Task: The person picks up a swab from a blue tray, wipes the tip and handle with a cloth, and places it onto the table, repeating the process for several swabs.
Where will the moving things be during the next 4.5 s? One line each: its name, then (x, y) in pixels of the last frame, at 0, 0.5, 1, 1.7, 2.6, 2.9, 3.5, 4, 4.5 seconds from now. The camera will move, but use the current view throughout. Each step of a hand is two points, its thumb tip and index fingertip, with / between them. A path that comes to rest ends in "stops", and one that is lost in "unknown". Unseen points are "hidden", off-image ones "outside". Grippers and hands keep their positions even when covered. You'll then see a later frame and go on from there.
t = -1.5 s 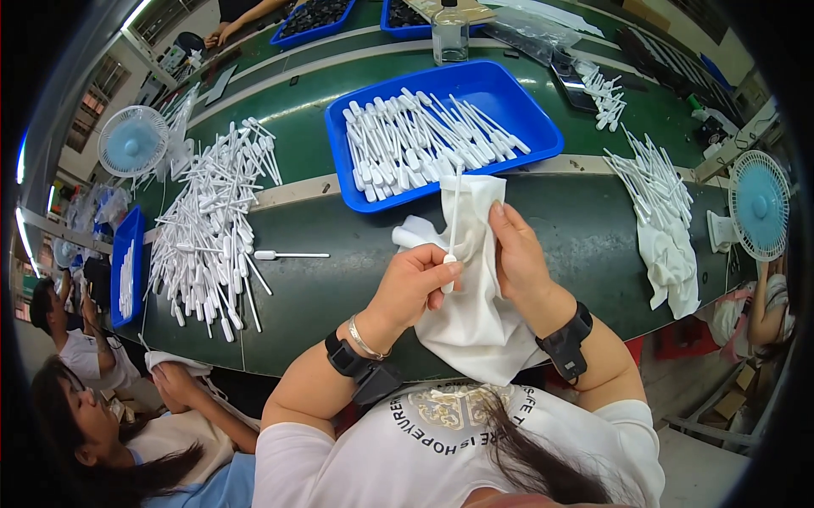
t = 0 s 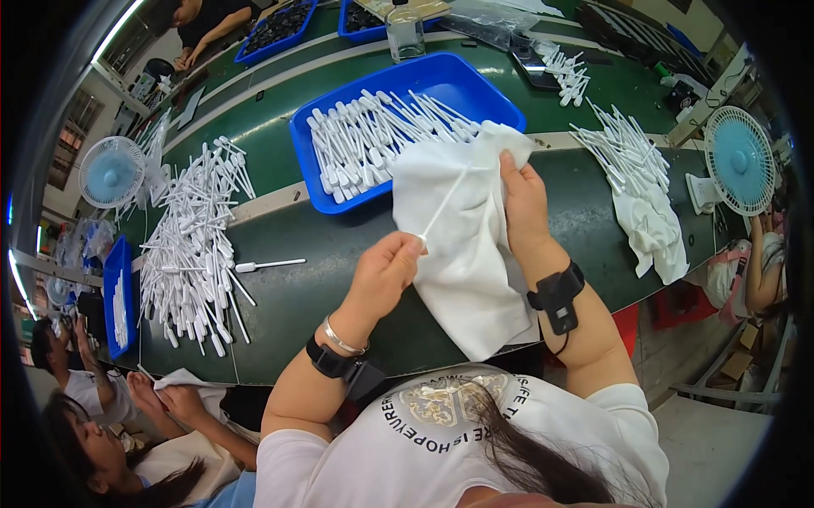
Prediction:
white wiping cloth: (460, 244) (438, 295) (442, 302) (439, 301) (451, 311) (445, 309) (442, 311) (443, 305) (445, 290)
white plastic swab: (443, 207) (387, 185) (340, 229) (342, 234) (432, 238) (373, 152) hidden hidden hidden
white plastic swab: (270, 264) (270, 264) (270, 264) (270, 264) (270, 264) (270, 264) (271, 263) (272, 262) (269, 241)
left hand: (419, 245)/(426, 258) (394, 240)/(399, 236) (308, 214)/(323, 218) (313, 220)/(328, 226) (388, 246)/(395, 236) (372, 164)/(371, 151) (382, 120)/(389, 105) (244, 264)/(245, 257) (280, 274)/(293, 266)
right hand: (503, 157)/(488, 150) (405, 225)/(401, 224) (400, 249)/(400, 254) (398, 250)/(392, 252) (417, 231)/(402, 241) (406, 243)/(403, 255) (402, 249)/(397, 260) (410, 245)/(405, 257) (446, 201)/(427, 210)

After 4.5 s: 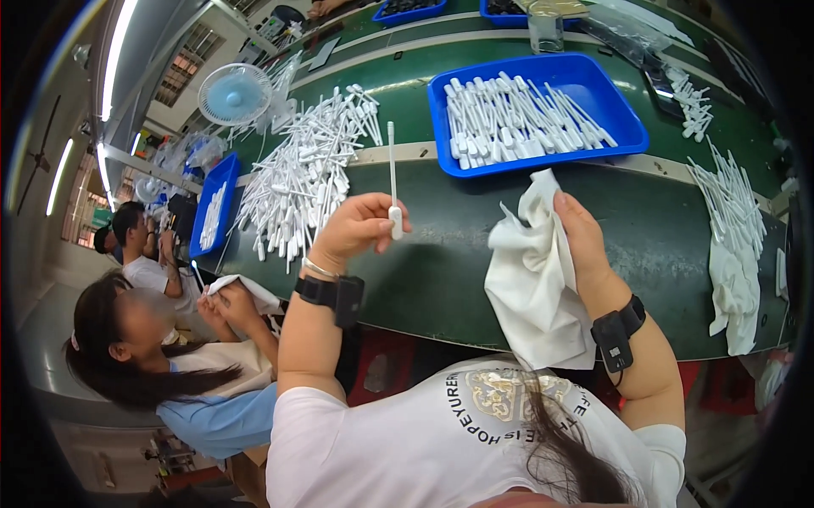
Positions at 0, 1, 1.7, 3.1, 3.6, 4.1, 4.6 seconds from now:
white wiping cloth: (537, 279) (547, 257) (529, 254) (531, 255) (524, 267) (533, 277) (550, 252)
white plastic swab: (393, 180) (535, 212) (498, 202) (540, 194) (553, 195) (564, 201) (562, 209)
left hand: (389, 219)/(403, 215) (534, 239)/(541, 245) (497, 215)/(515, 218) (526, 232)/(527, 230) (528, 243)/(526, 234) (526, 238)/(529, 255) (527, 236)/(530, 255)
right hand: (560, 195)/(540, 199) (586, 182)/(563, 175) (555, 218)/(534, 198) (557, 236)/(545, 191) (532, 231)/(527, 219) (544, 225)/(531, 215) (597, 180)/(586, 168)

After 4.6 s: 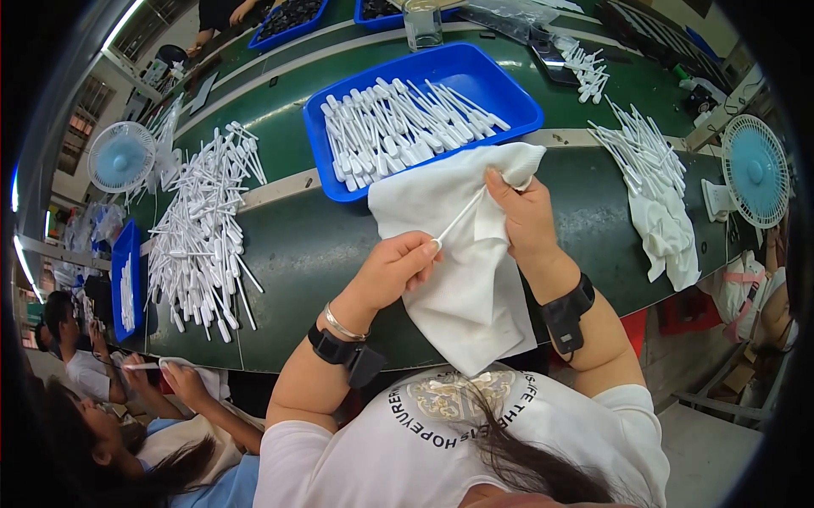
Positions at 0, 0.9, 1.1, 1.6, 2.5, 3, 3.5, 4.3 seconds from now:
white wiping cloth: (460, 257) (440, 291) (446, 310) (435, 292) (451, 284) (444, 295) (443, 298) (440, 302)
white plastic swab: (463, 213) (421, 192) (394, 231) (349, 223) (412, 289) (401, 79) hidden hidden
left hand: (432, 247)/(440, 264) (400, 231)/(407, 228) (380, 214)/(392, 219) (315, 197)/(334, 206) (420, 273)/(418, 267) (387, 88)/(394, 80) (397, 120)/(410, 107) (259, 269)/(229, 257)
right hand: (495, 172)/(482, 161) (429, 243)/(427, 240) (415, 269)/(420, 265) (437, 237)/(420, 238) (452, 205)/(426, 216) (431, 227)/(408, 243) (427, 237)/(414, 247) (431, 236)/(420, 241)

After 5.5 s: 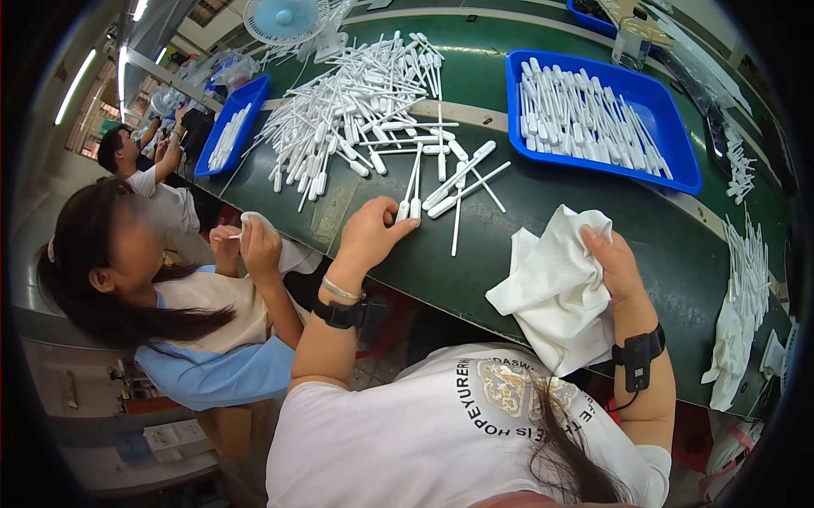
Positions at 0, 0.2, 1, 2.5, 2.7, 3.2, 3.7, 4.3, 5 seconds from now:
white wiping cloth: (556, 288) (557, 286) (563, 276) (597, 249) (596, 258) (572, 284) (561, 299) (559, 298) (586, 276)
white plastic swab: (417, 184) (419, 181) (466, 217) (597, 246) (601, 247) (601, 196) (547, 209) (539, 206) (564, 236)
white plastic swab: (410, 188) (412, 188) (426, 182) stops
left hand: (404, 214)/(391, 212) (413, 209)/(398, 211) (465, 220)/(465, 223) (573, 246)/(580, 267) (578, 252)/(580, 274) (577, 235)/(580, 235) (546, 190)/(548, 198) (534, 183)/(540, 197) (583, 224)/(596, 221)

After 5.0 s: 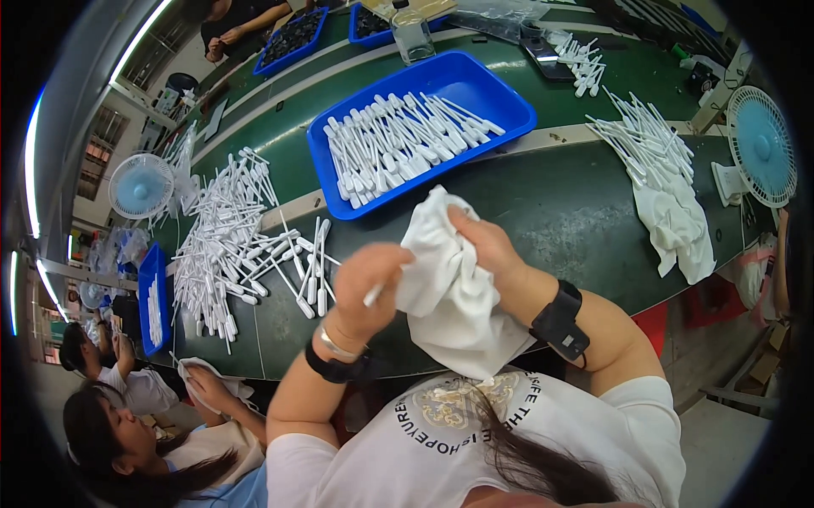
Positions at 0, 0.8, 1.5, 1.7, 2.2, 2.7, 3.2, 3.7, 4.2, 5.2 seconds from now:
white wiping cloth: (455, 284) (446, 296) (442, 301) (442, 299) (443, 296) (455, 293) (447, 286) (466, 266) (470, 265) (452, 299)
white plastic swab: (293, 288) (291, 289) (290, 290) (291, 290) (352, 270) (442, 219) (424, 226) (451, 238) (444, 255) (451, 206)
left hand: (399, 259)/(406, 249) (364, 144)/(369, 137) (307, 301)/(296, 307) (307, 301)/(295, 311) (347, 296)/(368, 293) (439, 264)/(441, 270) (427, 260)/(429, 265) (443, 275)/(446, 277) (425, 267)/(443, 283) (427, 256)/(427, 241)
right hand: (454, 206)/(430, 221) (435, 224)/(420, 239) (435, 225)/(420, 234) unknown

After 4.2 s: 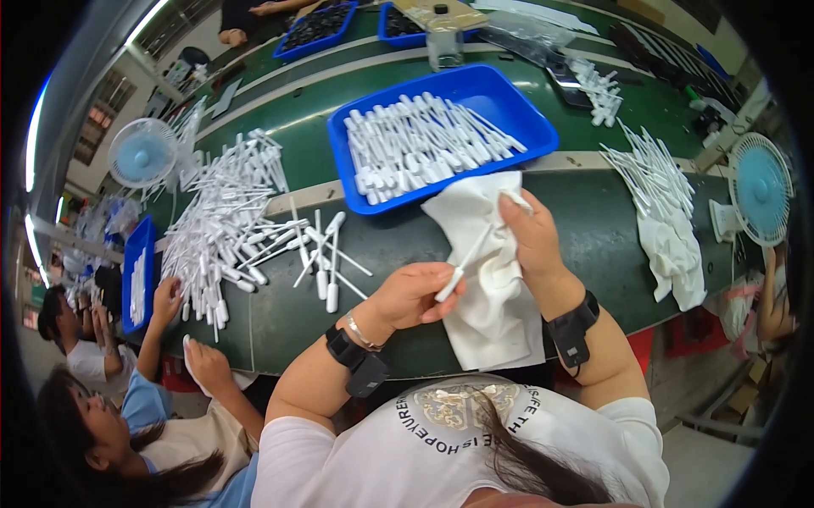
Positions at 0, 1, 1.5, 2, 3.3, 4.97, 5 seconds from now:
white wiping cloth: (488, 273) (465, 305) (464, 328) (474, 330) (485, 281) (470, 303) (470, 303)
white plastic swab: (467, 260) (478, 213) (390, 251) (424, 258) (421, 229) hidden hidden
left hand: (444, 271)/(458, 288) (445, 260)/(446, 245) (379, 237)/(391, 242) (415, 244)/(419, 255) (373, 232)/(378, 228) (297, 265)/(290, 267) (306, 272)/(297, 274)
right hand: (502, 199)/(487, 193) (461, 241)/(451, 244) (437, 293)/(435, 293) (433, 282)/(428, 277) (491, 207)/(470, 210) (457, 229)/(446, 238) (457, 229)/(446, 238)

